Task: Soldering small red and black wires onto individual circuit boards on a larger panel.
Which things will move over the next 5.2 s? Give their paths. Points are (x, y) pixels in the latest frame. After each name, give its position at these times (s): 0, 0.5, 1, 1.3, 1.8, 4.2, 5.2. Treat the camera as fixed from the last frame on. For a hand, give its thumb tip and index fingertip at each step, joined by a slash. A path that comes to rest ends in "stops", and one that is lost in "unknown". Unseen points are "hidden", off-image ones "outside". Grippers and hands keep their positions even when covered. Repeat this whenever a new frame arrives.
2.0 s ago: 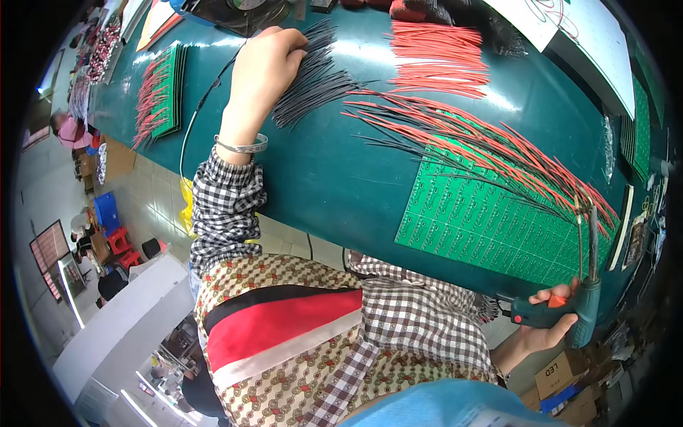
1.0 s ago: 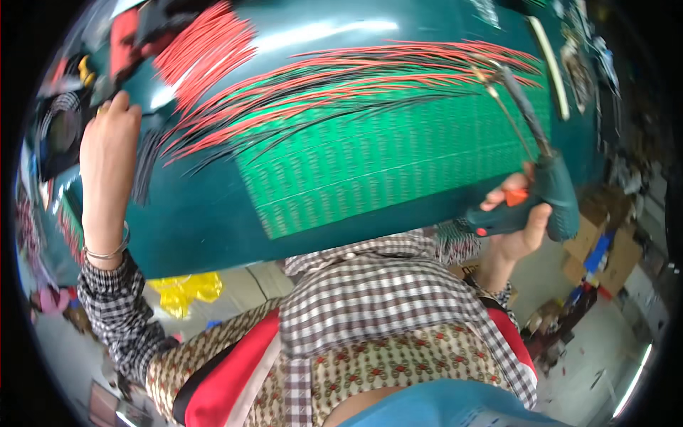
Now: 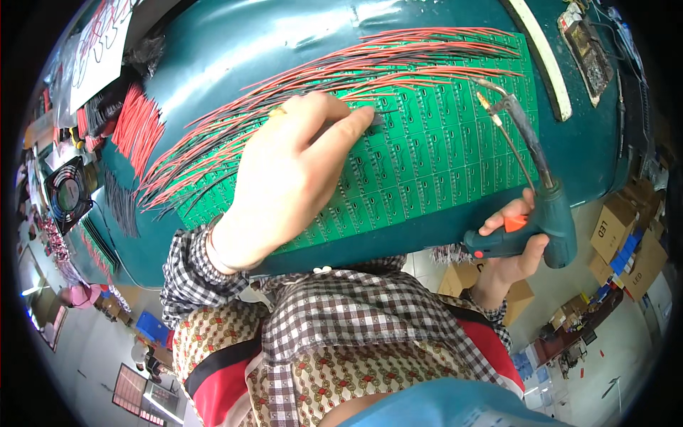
dark green soldering gun: (551, 204) (551, 194) (550, 203) (546, 209) (542, 207) (506, 215) (512, 216)
small bunch of black wires: (341, 124) (350, 123) (357, 123) (390, 133) (366, 114) (380, 130) (373, 128)
left hand: (331, 138)/(368, 113) (249, 63)/(275, 35) (353, 135)/(390, 107) (377, 142)/(411, 118) (333, 139)/(368, 97) (372, 132)/(401, 116) (366, 130)/(395, 114)
right hand: (546, 245)/(524, 185) (549, 232)/(524, 175) (547, 244)/(524, 186) (539, 250)/(522, 191) (537, 246)/(517, 188) (489, 255)/(477, 216) (492, 258)/(487, 204)

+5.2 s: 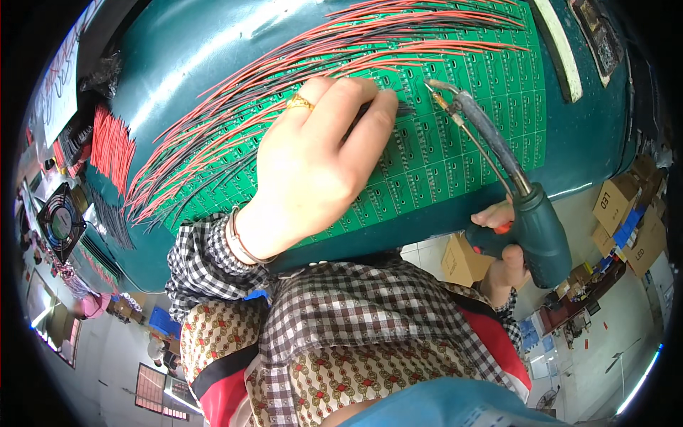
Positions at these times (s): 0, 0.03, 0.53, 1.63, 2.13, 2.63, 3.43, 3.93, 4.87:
dark green soldering gun: (530, 206) (531, 206) (562, 194) (530, 200) (526, 197) (537, 198) (563, 199) (543, 200) (530, 194)
small bunch of black wires: (365, 112) (366, 112) (366, 118) (378, 105) (376, 104) (377, 104) (399, 96) (395, 98) (391, 95)
left hand: (357, 115)/(390, 94) (357, 114)/(390, 93) (352, 117)/(397, 92) (375, 106)/(406, 84) (376, 105)/(403, 85) (373, 104)/(403, 85) (404, 113)/(427, 76) (398, 106)/(423, 80) (392, 109)/(414, 76)
right hand: (509, 256)/(501, 189) (509, 256)/(501, 188) (547, 244)/(532, 175) (512, 249)/(497, 201) (506, 247)/(491, 207) (520, 247)/(499, 203) (550, 248)/(526, 187) (529, 246)/(509, 195) (511, 241)/(498, 201)

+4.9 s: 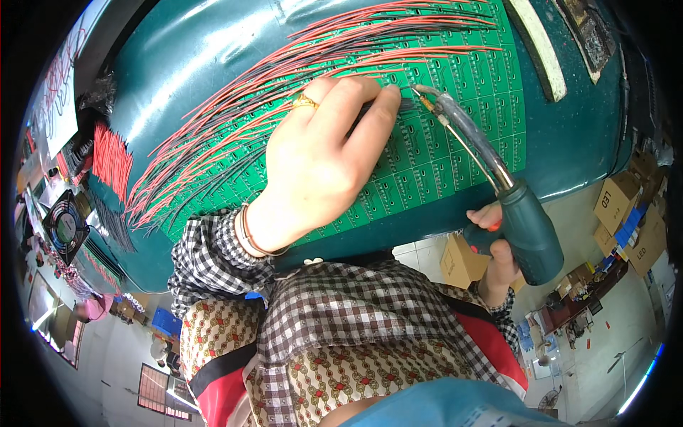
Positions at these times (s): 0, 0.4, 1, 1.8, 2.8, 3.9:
dark green soldering gun: (516, 202) (525, 203) (564, 202) (536, 203) (536, 202) (559, 202)
small bunch of black wires: (366, 109) (362, 109) (358, 110) (386, 103) (384, 103) (415, 94)
left hand: (369, 122)/(388, 89) (365, 123)/(384, 90) (372, 121)/(398, 86) (388, 104)/(415, 85) (382, 106)/(412, 84) (411, 108)/(436, 67)
right hand: (494, 250)/(484, 208) (504, 253)/(492, 199) (547, 254)/(530, 190) (515, 250)/(499, 205) (514, 248)/(499, 199) (541, 252)/(525, 190)

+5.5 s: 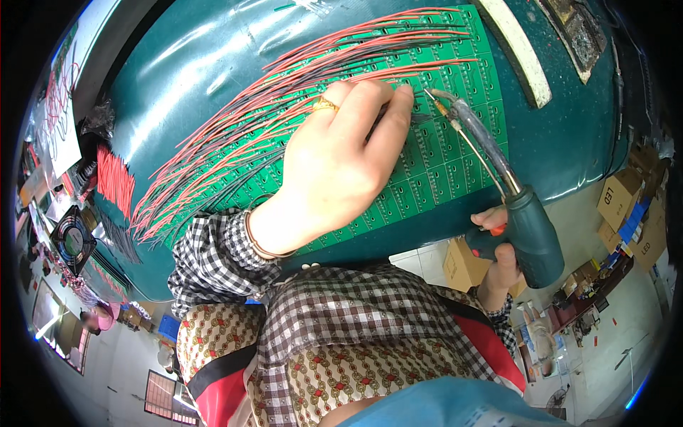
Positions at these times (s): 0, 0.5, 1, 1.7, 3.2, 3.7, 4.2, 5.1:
dark green soldering gun: (524, 208) (531, 209) (523, 208) (523, 209) (539, 209) (551, 207) (542, 208) (540, 207)
small bunch of black wires: (380, 115) (379, 116) (379, 116) (376, 116) (381, 111) (354, 118) (393, 111) (392, 110)
left hand: (378, 115)/(408, 91) (376, 114)/(408, 91) (377, 131)/(398, 91) (373, 119)/(402, 90) (385, 120)/(407, 95) (365, 133)/(392, 90) (398, 124)/(422, 88) (392, 111)/(424, 89)
right hand: (500, 252)/(487, 215) (505, 258)/(508, 190) (500, 254)/(492, 200) (498, 256)/(498, 191) (525, 257)/(511, 192) (536, 258)/(522, 190) (522, 251)/(511, 191) (521, 252)/(512, 190)

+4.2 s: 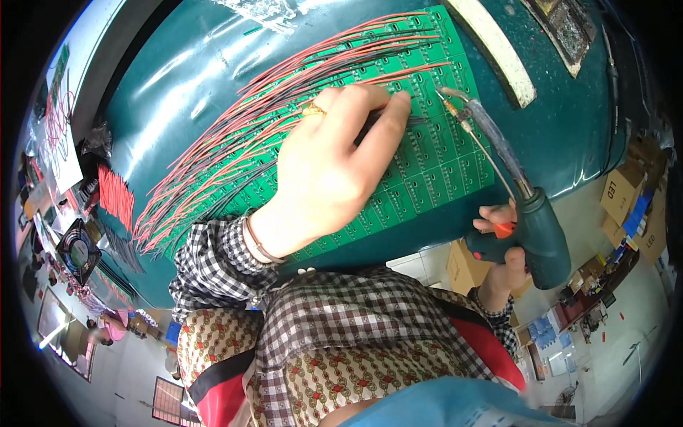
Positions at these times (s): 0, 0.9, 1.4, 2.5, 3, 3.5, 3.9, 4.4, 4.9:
dark green soldering gun: (535, 210) (532, 209) (526, 210) (519, 209) (520, 208) (525, 211) (534, 207) (562, 202) (550, 207)
small bunch of black wires: (371, 121) (370, 120) (371, 120) (371, 119) (368, 120) (367, 120) (364, 119) (399, 95) (381, 117)
left hand: (378, 133)/(398, 96) (372, 120)/(401, 96) (372, 120)/(400, 96) (370, 120)/(399, 97) (370, 120)/(396, 98) (368, 120)/(394, 97) (364, 120)/(391, 96) (379, 105)/(403, 80) (388, 126)/(414, 95)
right hand: (513, 256)/(503, 193) (512, 258)/(504, 193) (505, 258)/(489, 206) (498, 259)/(493, 194) (498, 257)/(495, 190) (502, 263)/(499, 190) (515, 260)/(505, 188) (547, 270)/(531, 185) (534, 255)/(518, 190)

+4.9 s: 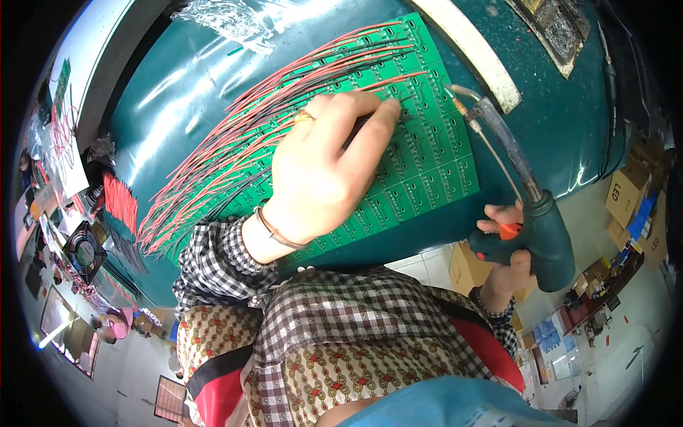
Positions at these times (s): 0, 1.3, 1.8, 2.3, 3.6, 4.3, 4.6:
dark green soldering gun: (541, 211) (518, 208) (521, 208) (551, 212) (531, 207) stops
small bunch of black wires: (360, 125) (356, 124) (355, 123) (345, 118) (389, 113) stops
left hand: (368, 133)/(391, 102) (364, 138)/(385, 103) (363, 137)/(382, 103) (361, 119)/(393, 100) (390, 127)/(412, 90) stops
right hand: (523, 261)/(510, 194) (495, 255)/(486, 206) (499, 258)/(494, 193) (535, 262)/(522, 192) (508, 254)/(503, 197) (505, 256)/(504, 194) (512, 260)/(509, 192)

